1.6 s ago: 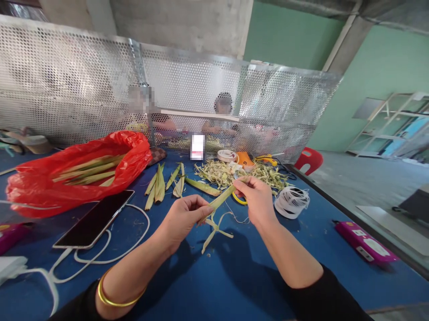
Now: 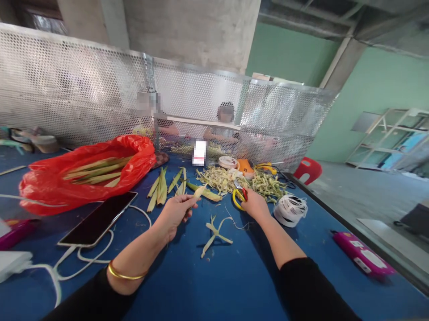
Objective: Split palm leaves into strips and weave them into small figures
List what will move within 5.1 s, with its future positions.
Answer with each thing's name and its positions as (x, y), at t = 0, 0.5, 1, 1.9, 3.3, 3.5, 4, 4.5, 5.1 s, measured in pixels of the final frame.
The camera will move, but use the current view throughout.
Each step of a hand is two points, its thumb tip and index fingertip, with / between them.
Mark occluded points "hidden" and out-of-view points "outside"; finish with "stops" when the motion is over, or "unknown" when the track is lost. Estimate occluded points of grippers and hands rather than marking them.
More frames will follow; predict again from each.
pale green palm leaf strip: (191, 203) (191, 198) (191, 198) (194, 199) (199, 160) (207, 166) (197, 176) (211, 170) (196, 178)
red and yellow scissors: (239, 192) (249, 187) (238, 193) (252, 189) (270, 179) (257, 183) (246, 194) (264, 179) (237, 193)
left hand: (200, 198)/(200, 201) (198, 194)/(197, 200) (197, 196)/(198, 200) (199, 195)/(200, 202) (218, 162)/(211, 166) (227, 163)/(219, 170) (214, 175)/(212, 178) (223, 169)/(216, 180) (202, 177)/(201, 185)
right hand: (245, 203)/(243, 195) (245, 188)/(245, 190) (236, 199)/(239, 190) (250, 191)/(252, 179) (258, 175)/(256, 169) (244, 182)/(245, 177) (239, 196)/(241, 187) (250, 178)/(251, 173) (227, 198)/(226, 188)

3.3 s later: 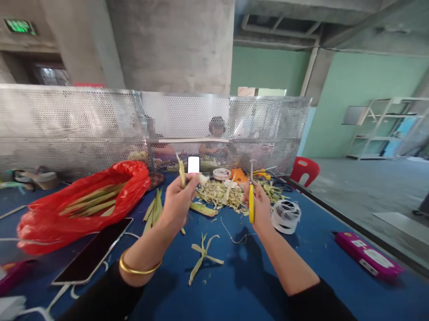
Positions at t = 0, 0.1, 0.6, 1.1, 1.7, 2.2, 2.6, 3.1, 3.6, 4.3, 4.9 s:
pale green palm leaf strip: (183, 181) (191, 186) (182, 196) (200, 187) (187, 197) (189, 200) (191, 200) (202, 209) (201, 200) (189, 190) (205, 194)
red and yellow scissors: (251, 190) (241, 195) (234, 206) (245, 190) (224, 208) (222, 217) (220, 216) (226, 200) (234, 197) (232, 209) (233, 208)
left hand: (200, 180)/(196, 185) (208, 180)/(203, 187) (197, 193)/(198, 196) (212, 184)/(207, 196) (192, 195)/(193, 203) (195, 198)/(197, 205) (195, 199)/(196, 205) (198, 194)/(193, 201) (193, 195)/(191, 200) (181, 196)/(182, 195) (201, 197)/(204, 196)
right hand: (244, 186)/(245, 179) (234, 194)/(235, 188) (233, 208)/(235, 198) (238, 190)/(240, 184) (218, 213)/(218, 202) (213, 218)/(213, 208) (212, 219)/(211, 212) (217, 209)/(221, 197) (226, 199)/(228, 194) (222, 212)/(225, 202) unknown

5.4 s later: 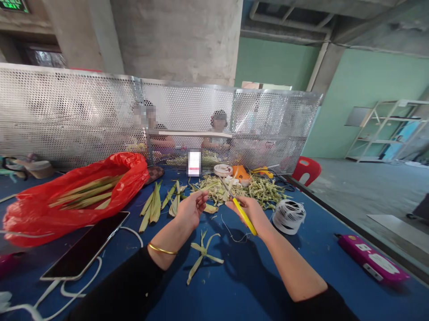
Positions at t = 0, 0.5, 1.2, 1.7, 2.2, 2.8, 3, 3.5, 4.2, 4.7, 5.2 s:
pale green palm leaf strip: (209, 192) (195, 197) (203, 219) (201, 210) (220, 234) (223, 224) (225, 223) (231, 209) (214, 215) (186, 200) (201, 211)
red and yellow scissors: (238, 205) (236, 207) (227, 215) stops
left hand: (203, 192)/(205, 192) (196, 197)/(192, 200) (198, 209)/(195, 213) (212, 215)/(208, 225) (215, 234)/(214, 245) (226, 237)/(220, 248) (224, 236)/(221, 248) (215, 217)/(212, 227) (212, 217)/(208, 228) (193, 200)/(197, 210) (207, 213)/(205, 226)
right hand: (228, 203)/(231, 208) (240, 210)/(243, 205) (208, 228)/(210, 237) (212, 222)/(215, 229) (212, 220)/(221, 225) (223, 209)/(225, 219) (231, 202)/(233, 209) (243, 193)/(242, 198) (231, 205)/(226, 194) (234, 210)/(227, 208) (216, 225)/(210, 223)

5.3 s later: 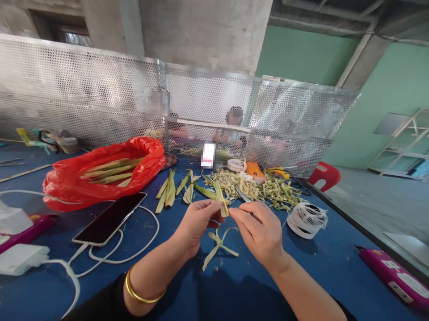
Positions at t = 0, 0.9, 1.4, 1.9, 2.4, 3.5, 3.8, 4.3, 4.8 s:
pale green palm leaf strip: (221, 200) (229, 196) (227, 194) (226, 192) (229, 194) (227, 194) (225, 195) (227, 196) (228, 192)
left hand: (227, 203)/(224, 214) (232, 208)/(228, 215) (231, 209)/(228, 213) (231, 209)/(227, 211) (237, 214)/(230, 212) (232, 210)/(228, 213) (229, 210)/(225, 212) (230, 210)/(231, 215) (232, 209)/(234, 217)
right hand: (237, 215)/(229, 212) (229, 221)/(225, 223) (233, 216)/(228, 219) (233, 212)/(232, 218) (233, 213)/(236, 215) (234, 212)/(240, 214) (233, 216)/(227, 215) (235, 214)/(232, 217) (236, 210)/(236, 216)

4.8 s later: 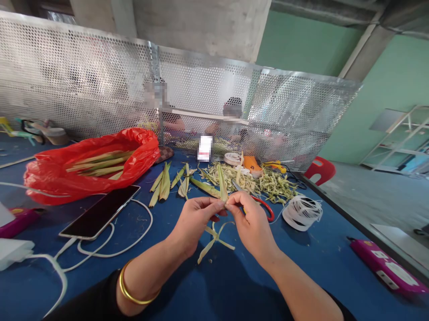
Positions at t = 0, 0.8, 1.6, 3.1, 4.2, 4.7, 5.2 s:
pale green palm leaf strip: (223, 185) (231, 183) (227, 184) (217, 188) (217, 188) (223, 186) (224, 189)
left hand: (226, 203)/(228, 211) (227, 211)/(227, 202) (226, 206)/(227, 210) (231, 206)/(225, 210) (227, 202)/(222, 214) (228, 203)/(228, 214) (227, 204)/(226, 215)
right hand: (231, 204)/(230, 210) (232, 200)/(231, 205) (230, 202)/(230, 209) (230, 202)/(230, 211) (232, 206)/(226, 210) (231, 204)/(232, 207) (231, 204)/(233, 199)

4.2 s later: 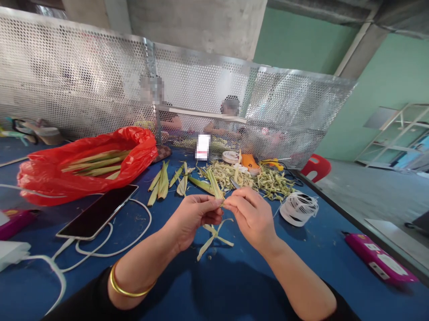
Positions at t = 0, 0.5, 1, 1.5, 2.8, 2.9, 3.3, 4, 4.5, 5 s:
pale green palm leaf strip: (215, 185) (221, 184) (223, 186) (224, 186) (217, 188) (218, 189) (223, 185) (228, 188) (224, 187) (216, 188)
right hand: (230, 203)/(225, 207) (230, 201)/(231, 204) (230, 201)/(232, 196) (231, 199)/(232, 198) (228, 203)/(223, 203) (229, 204)/(223, 205) (229, 201)/(230, 207) (230, 200)/(233, 197) (228, 199)/(233, 201) (227, 203)/(219, 205)

